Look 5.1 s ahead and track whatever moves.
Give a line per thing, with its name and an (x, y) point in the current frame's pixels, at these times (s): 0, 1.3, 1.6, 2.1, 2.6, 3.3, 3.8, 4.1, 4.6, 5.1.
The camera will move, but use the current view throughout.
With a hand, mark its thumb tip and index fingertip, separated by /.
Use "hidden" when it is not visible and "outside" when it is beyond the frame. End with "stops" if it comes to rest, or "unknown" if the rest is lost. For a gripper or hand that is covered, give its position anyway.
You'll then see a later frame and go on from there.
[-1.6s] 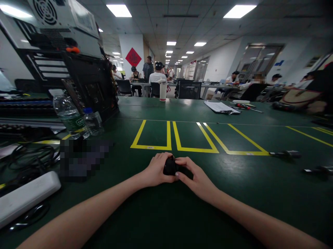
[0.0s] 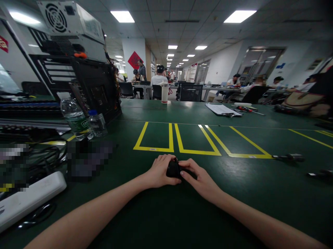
right hand: (183, 174)/(179, 168) (181, 171)/(178, 162) (181, 177)/(177, 166) (181, 175)/(177, 164) (180, 175)/(177, 162) (181, 173)/(177, 162) (181, 177)/(178, 163) (181, 177)/(179, 169) (182, 179)/(178, 167) (186, 170)/(184, 163)

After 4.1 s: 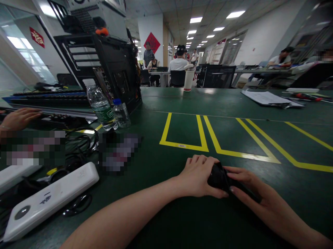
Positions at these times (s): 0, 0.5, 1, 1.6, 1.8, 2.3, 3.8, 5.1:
black rounded plastic body: (217, 177) (218, 177) (219, 178) (201, 182) (174, 192) outside (226, 189) (226, 189)
black elongated plastic cover: (241, 187) (242, 190) (238, 183) (246, 186) (269, 210) outside (243, 192) (248, 202)
left hand: (230, 200)/(222, 165) (230, 200)/(223, 165) (233, 202)/(224, 166) (213, 206)/(206, 170) (183, 217)/(181, 178) outside (240, 216)/(241, 177) (233, 209)/(238, 179)
right hand: (232, 191)/(226, 179) (232, 194)/(225, 177) (239, 182)/(233, 172) (245, 191)/(240, 172) (265, 220)/(256, 190) outside/(224, 242) (242, 198)/(233, 182) (246, 214)/(242, 191)

